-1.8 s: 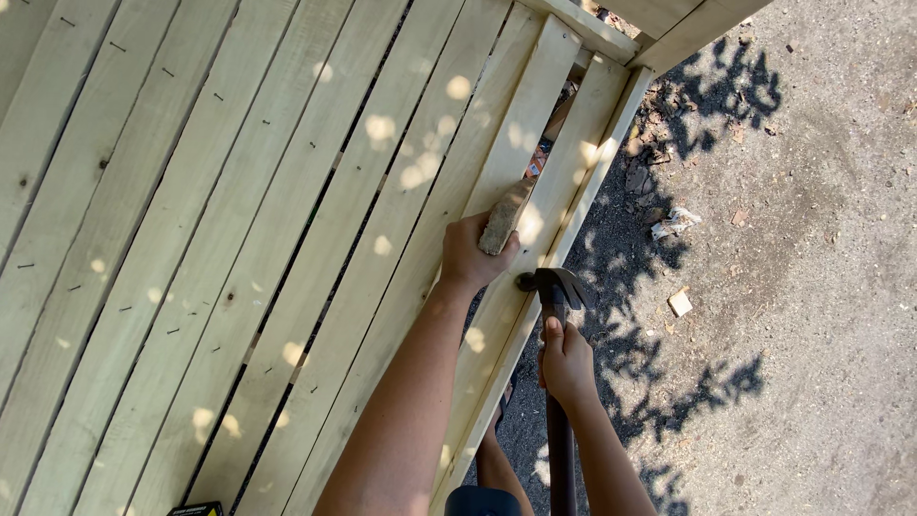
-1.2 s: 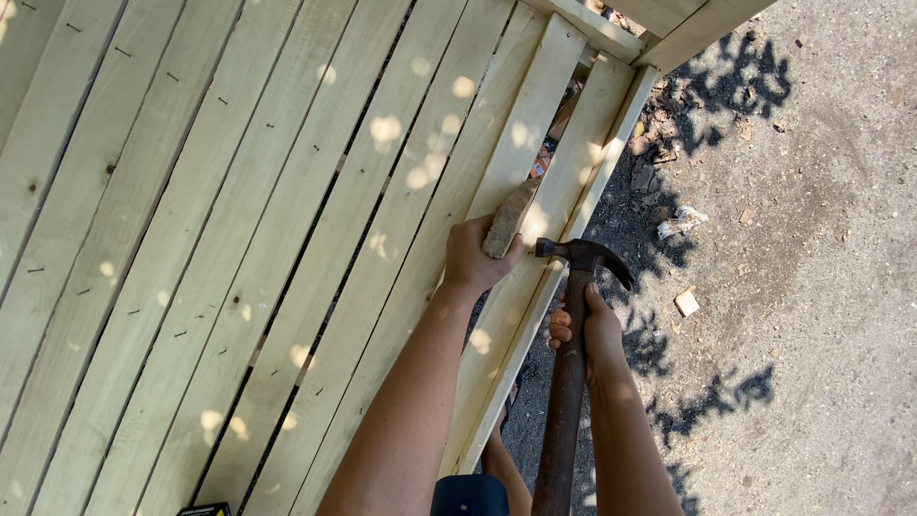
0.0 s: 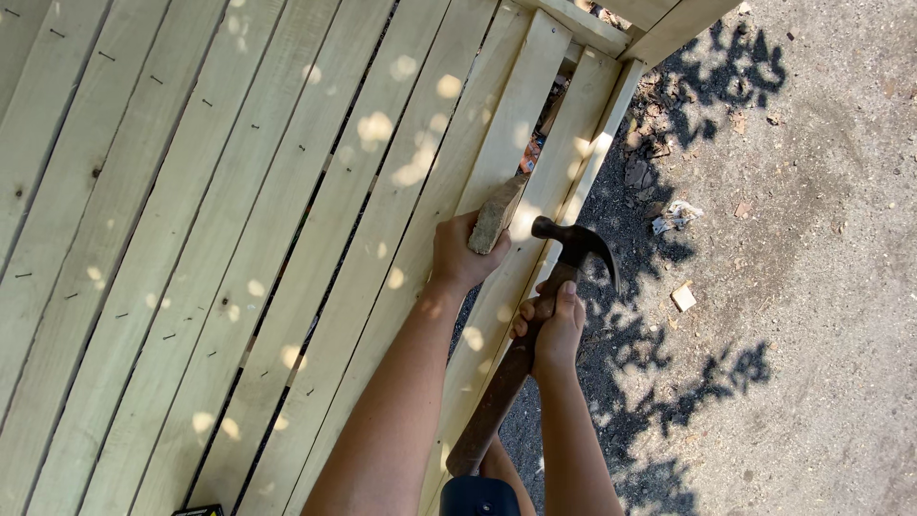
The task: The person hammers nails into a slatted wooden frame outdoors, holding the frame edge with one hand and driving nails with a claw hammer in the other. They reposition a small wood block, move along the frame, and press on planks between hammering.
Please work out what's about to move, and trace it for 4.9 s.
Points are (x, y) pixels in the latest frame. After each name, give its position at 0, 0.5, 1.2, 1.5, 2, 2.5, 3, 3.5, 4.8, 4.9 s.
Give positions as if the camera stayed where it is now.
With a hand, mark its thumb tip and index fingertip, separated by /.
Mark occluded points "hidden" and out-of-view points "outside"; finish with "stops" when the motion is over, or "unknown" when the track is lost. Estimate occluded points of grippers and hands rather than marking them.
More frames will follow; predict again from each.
claw hammer with wooden handle: (533, 330) (566, 337) (554, 341) (531, 344) (558, 325) (540, 341) (549, 421) outside (588, 458) (576, 419)
small wood block: (494, 216) (496, 215) (497, 216) (497, 216) (504, 220) (520, 221) (391, 319) outside (433, 498) (438, 453)
left hand: (506, 233)/(499, 228) (507, 234)/(500, 228) (508, 230)/(500, 224) (507, 234)/(499, 226) (515, 233)/(507, 218) (532, 242)/(518, 212) (388, 337)/(379, 327) outside outside/(431, 486) (467, 476)/(443, 453)
right hand: (578, 290)/(549, 302) (603, 300)/(567, 303) (580, 288)/(552, 305) (556, 290)/(535, 310) (559, 278)/(546, 293) (533, 285)/(534, 301) (523, 351)/(526, 377) outside (556, 462)/(567, 457) (552, 409)/(557, 414)

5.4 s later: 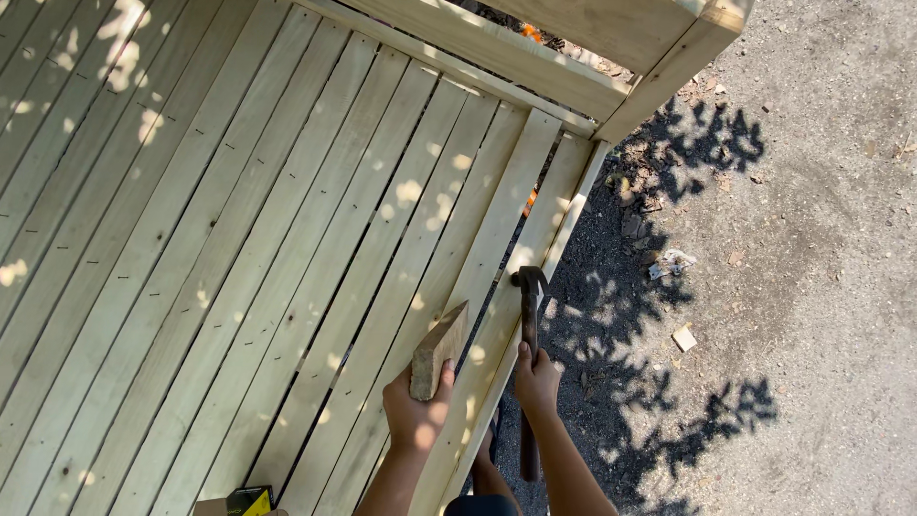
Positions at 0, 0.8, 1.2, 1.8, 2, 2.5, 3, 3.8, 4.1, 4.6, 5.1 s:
claw hammer with wooden handle: (529, 358) (532, 370) (486, 479) outside outside outside outside outside outside outside outside
small wood block: (438, 350) (432, 354) (365, 487) outside outside outside outside outside outside outside outside
left hand: (450, 363)/(439, 358) (441, 368)/(434, 371) (374, 503)/(366, 496) outside outside outside outside outside outside outside outside
right hand: (521, 331)/(520, 357) (521, 344)/(521, 369) (474, 451)/(477, 469) outside outside outside outside outside outside outside outside

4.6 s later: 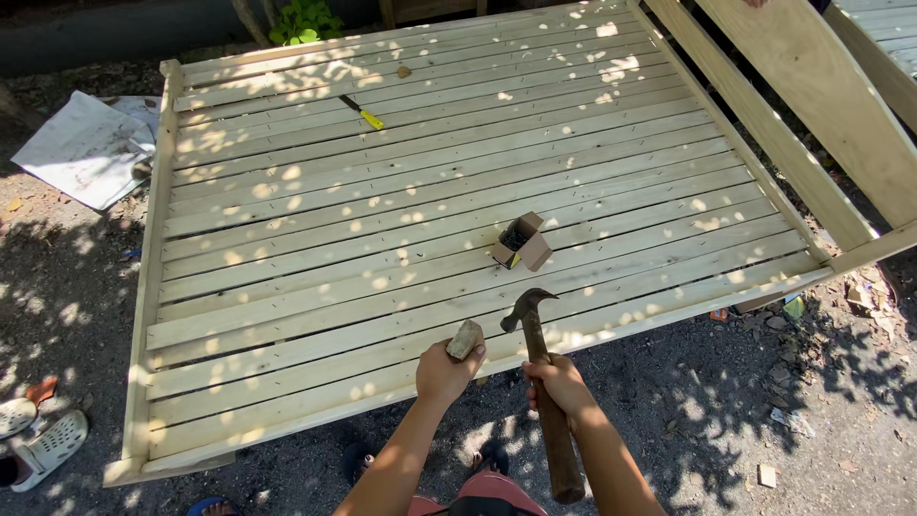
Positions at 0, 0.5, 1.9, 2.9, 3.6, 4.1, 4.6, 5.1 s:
claw hammer with wooden handle: (546, 384) (411, 362) (239, 268) (166, 287) (158, 279) (68, 266) outside outside
small wood block: (464, 340) (346, 331) (183, 248) (72, 288) (44, 259) (11, 235) outside outside
left hand: (483, 349)/(470, 349) (352, 325)/(351, 336) (195, 243)/(187, 239) (84, 281)/(75, 279) (54, 250)/(41, 248) (11, 226)/(13, 223) outside outside
right hand: (524, 362)/(528, 371) (396, 339)/(399, 349) (218, 244)/(219, 263) (158, 269)/(159, 272) (151, 263)/(152, 267) (61, 257)/(64, 262) outside outside

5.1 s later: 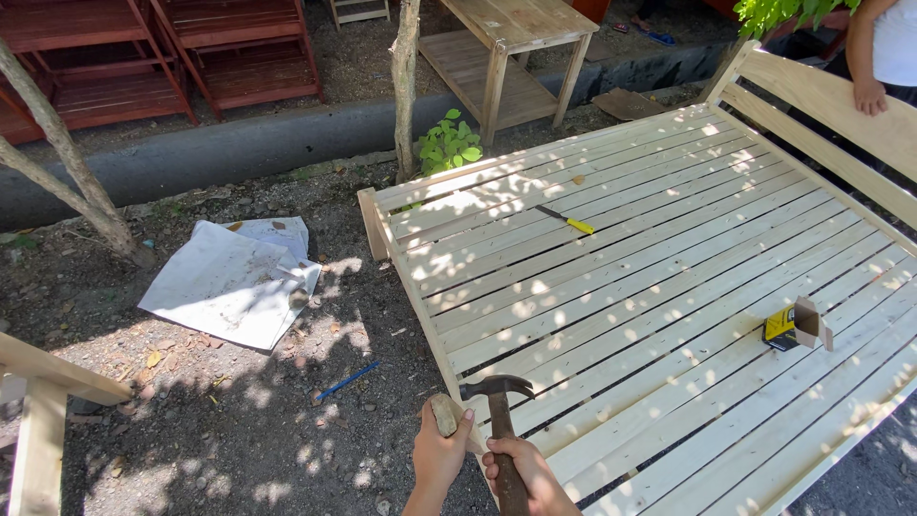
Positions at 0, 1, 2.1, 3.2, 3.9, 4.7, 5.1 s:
claw hammer with wooden handle: (504, 453) (493, 400) (391, 221) (401, 142) (401, 139) (417, 142) (433, 168)
small wood block: (453, 420) (425, 375) (370, 177) (393, 100) (421, 131) (445, 135) (469, 136)
left hand: (469, 413)/(439, 401) (440, 365)/(410, 355) (375, 183)/(371, 165) (395, 91)/(396, 95) (433, 103)/(432, 131) (451, 131)/(455, 133) (472, 134)/(478, 132)
right hand: (490, 440)/(493, 447) (481, 367)/(481, 377) (388, 204)/(383, 211) (407, 133)/(402, 136) (414, 136)/(406, 136) (428, 138)/(428, 142) (445, 168)/(442, 169)

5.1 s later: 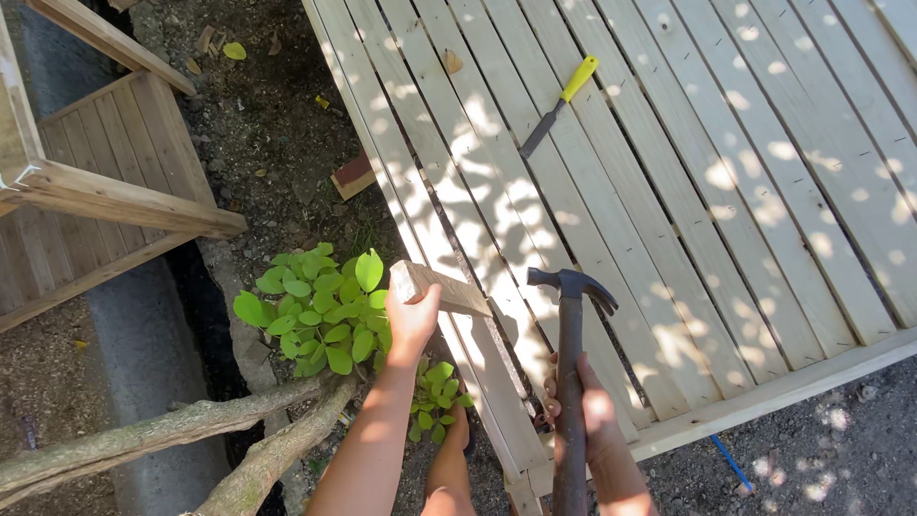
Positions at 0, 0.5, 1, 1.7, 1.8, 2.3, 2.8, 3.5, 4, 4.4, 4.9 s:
claw hammer with wooden handle: (570, 387) (536, 386) (542, 373) (538, 355) (549, 357) (556, 399) (564, 402) (546, 396) (545, 399) (546, 350) (584, 324)
small wood block: (440, 290) (439, 274) (459, 276) (450, 267) (450, 262) (444, 265) (454, 279) (456, 270) (420, 245) (463, 249) (556, 267)
left hand: (436, 281)/(422, 266) (446, 274)/(431, 258) (475, 279)/(458, 256) (469, 273)/(452, 251) (471, 268)/(455, 247) (466, 270)/(446, 254) (474, 284)/(441, 258) (475, 279)/(451, 254) (408, 238)/(385, 220) (424, 233)/(417, 242) (533, 219)/(502, 210)
right hand: (575, 357)/(552, 362) (528, 358)/(523, 364) (524, 349)/(528, 350) (524, 328)/(526, 331) (531, 337)/(536, 336) (539, 379)/(546, 377) (548, 384)/(558, 377) (525, 379)/(533, 374) (527, 383)/(531, 369) (530, 338)/(539, 328) (573, 308)/(581, 309)

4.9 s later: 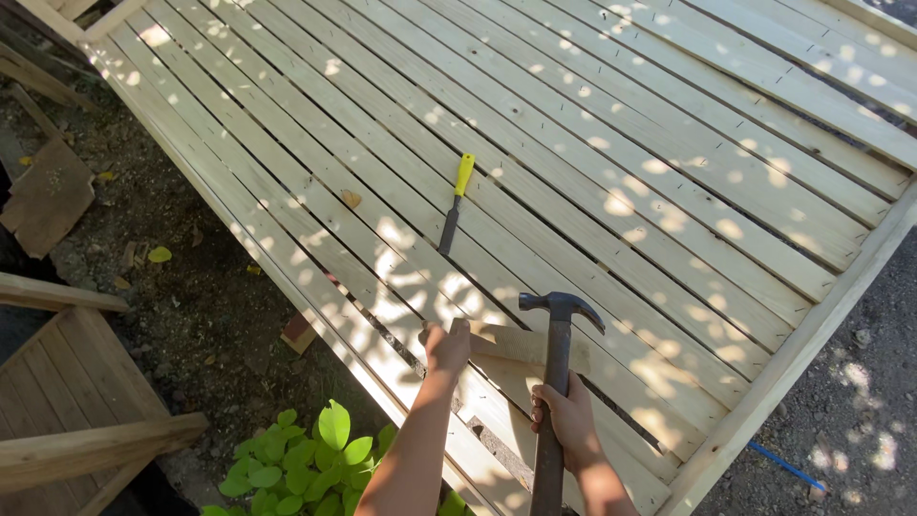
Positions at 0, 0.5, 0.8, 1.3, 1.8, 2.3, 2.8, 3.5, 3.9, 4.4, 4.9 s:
claw hammer with wooden handle: (553, 398) (580, 409) (569, 455) (500, 437) (497, 452) (503, 479) (511, 489) (499, 486) (503, 482) (497, 483) (513, 503)
left hand: (468, 312)/(438, 314) (544, 365)/(542, 347) (472, 412)/(471, 401) (417, 405)/(426, 376) (423, 418)/(431, 388) (417, 421)/(430, 388) (419, 421)/(428, 393) stops
right hand: (536, 386)/(544, 384) (578, 385)/(575, 390) (556, 434)/(560, 419) (479, 426)/(485, 409) (477, 444)/(484, 429) (486, 475)/(495, 466) (495, 484)/(505, 492) (485, 485)/(494, 476) (490, 483)/(498, 466) (486, 480)/(495, 472) (500, 494)/(505, 479)

